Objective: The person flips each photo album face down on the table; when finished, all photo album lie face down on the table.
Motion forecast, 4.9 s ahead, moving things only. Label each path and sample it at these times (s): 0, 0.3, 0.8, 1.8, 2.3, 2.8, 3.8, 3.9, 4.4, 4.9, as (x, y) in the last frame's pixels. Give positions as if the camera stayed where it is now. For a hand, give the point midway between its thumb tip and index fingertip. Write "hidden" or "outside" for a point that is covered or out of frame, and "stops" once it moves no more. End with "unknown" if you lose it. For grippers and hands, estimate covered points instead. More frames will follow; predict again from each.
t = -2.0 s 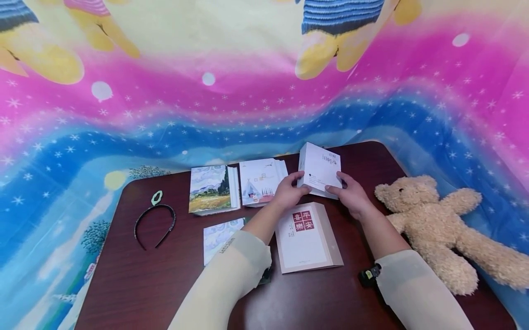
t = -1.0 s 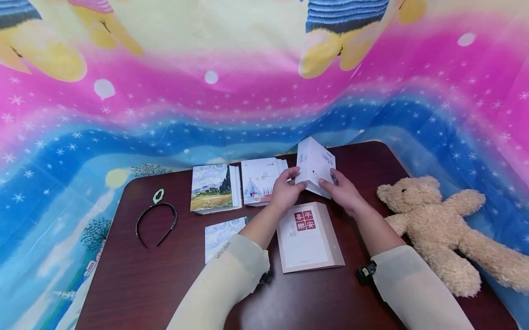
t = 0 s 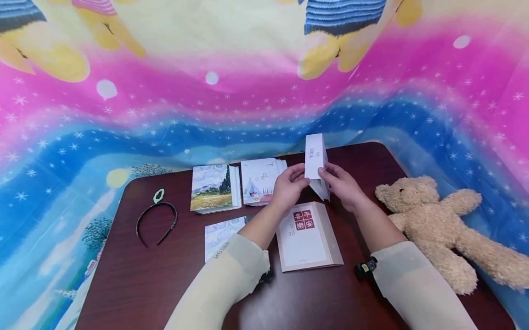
white photo album: (317, 165) (319, 165) (322, 165) (329, 165) (332, 165) (335, 166) (325, 168) (324, 169) (318, 170) (316, 171)
left hand: (309, 171) (313, 170) (318, 170) (327, 181) (327, 188) (328, 190) (316, 190) stops
right hand: (326, 166) (327, 165) (330, 165) (342, 164) (348, 165) (352, 167) (350, 173) (348, 173) (344, 176) (343, 177)

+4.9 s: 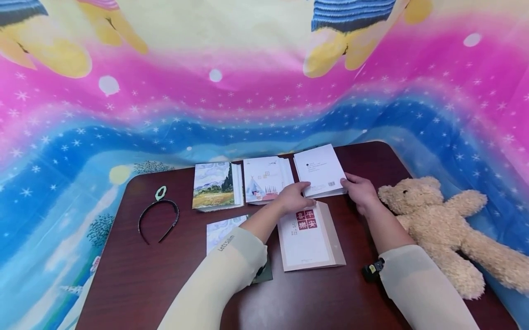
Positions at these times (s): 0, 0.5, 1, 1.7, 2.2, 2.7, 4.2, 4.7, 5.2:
left hand: (316, 192) (315, 189) (310, 187) (296, 182) (286, 181) (272, 180) (257, 184) stops
right hand: (347, 176) (348, 174) (342, 169) (311, 176) (301, 177) (291, 178) (285, 181) (283, 181) (278, 182)

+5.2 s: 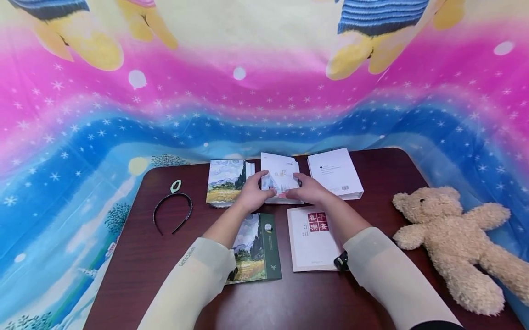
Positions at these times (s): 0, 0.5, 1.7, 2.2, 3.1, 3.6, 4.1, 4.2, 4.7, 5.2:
pastel illustrated photo album with blue spine: (280, 176) (279, 173) (269, 170) (267, 168) (273, 168) (277, 167) (282, 167) (283, 167) (285, 168) (286, 170)
left hand: (274, 181) (275, 177) (272, 173) (274, 170) (278, 169) (278, 173) (282, 175) (282, 176) (284, 183) (283, 185)
right hand: (292, 183) (288, 183) (278, 182) (276, 181) (281, 167) (284, 169) (289, 170) (290, 171) (297, 171) (303, 173)

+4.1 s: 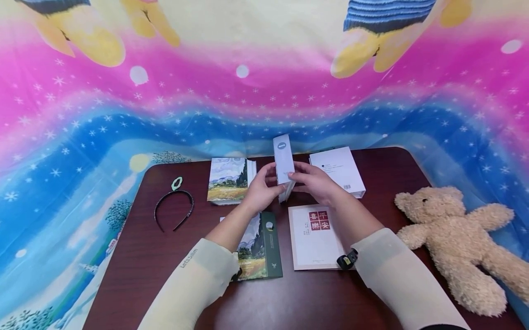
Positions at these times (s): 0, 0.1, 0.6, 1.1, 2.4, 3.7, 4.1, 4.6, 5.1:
pastel illustrated photo album with blue spine: (284, 166) (285, 166) (288, 167) (288, 169) (285, 173) (284, 176) stops
left hand: (284, 174) (284, 175) (286, 181) (286, 184) (279, 187) (278, 189) (278, 188) (278, 188) (273, 185)
right hand: (292, 169) (293, 169) (299, 170) (305, 172) (312, 178) (314, 182) (314, 184) (310, 183) (298, 181)

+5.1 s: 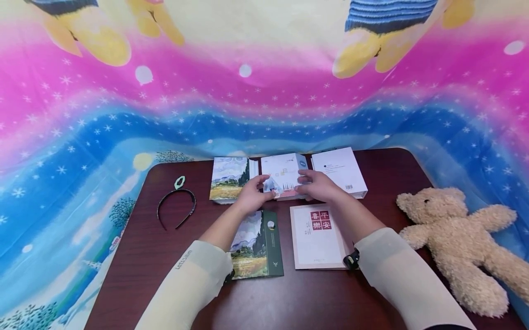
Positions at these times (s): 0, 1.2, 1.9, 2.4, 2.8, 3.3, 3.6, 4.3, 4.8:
left hand: (275, 184) (252, 185) (238, 185) (229, 187) (227, 189) (227, 188) (225, 189) (226, 184) (229, 180)
right hand: (300, 180) (266, 187) (254, 189) (251, 190) stops

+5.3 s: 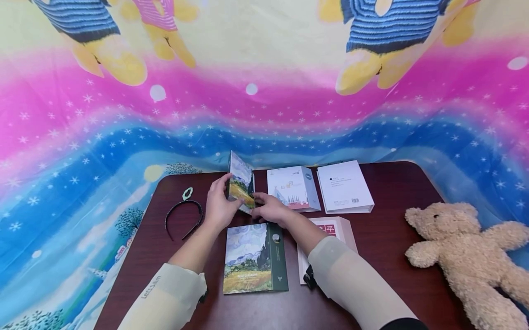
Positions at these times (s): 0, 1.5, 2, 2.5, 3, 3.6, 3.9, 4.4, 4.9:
green photo album with landscape painting: (242, 182) (248, 180) (251, 179) (256, 178) (260, 180) (264, 181) (265, 182) (262, 183) (255, 186)
left hand: (240, 186) (251, 184) (253, 185) (257, 189) (261, 197) (263, 203) (263, 204) (256, 207) (248, 208)
right hand: (253, 203) (252, 179) (256, 178) (261, 177) (267, 177) (273, 179) (276, 180) (274, 184) (269, 187)

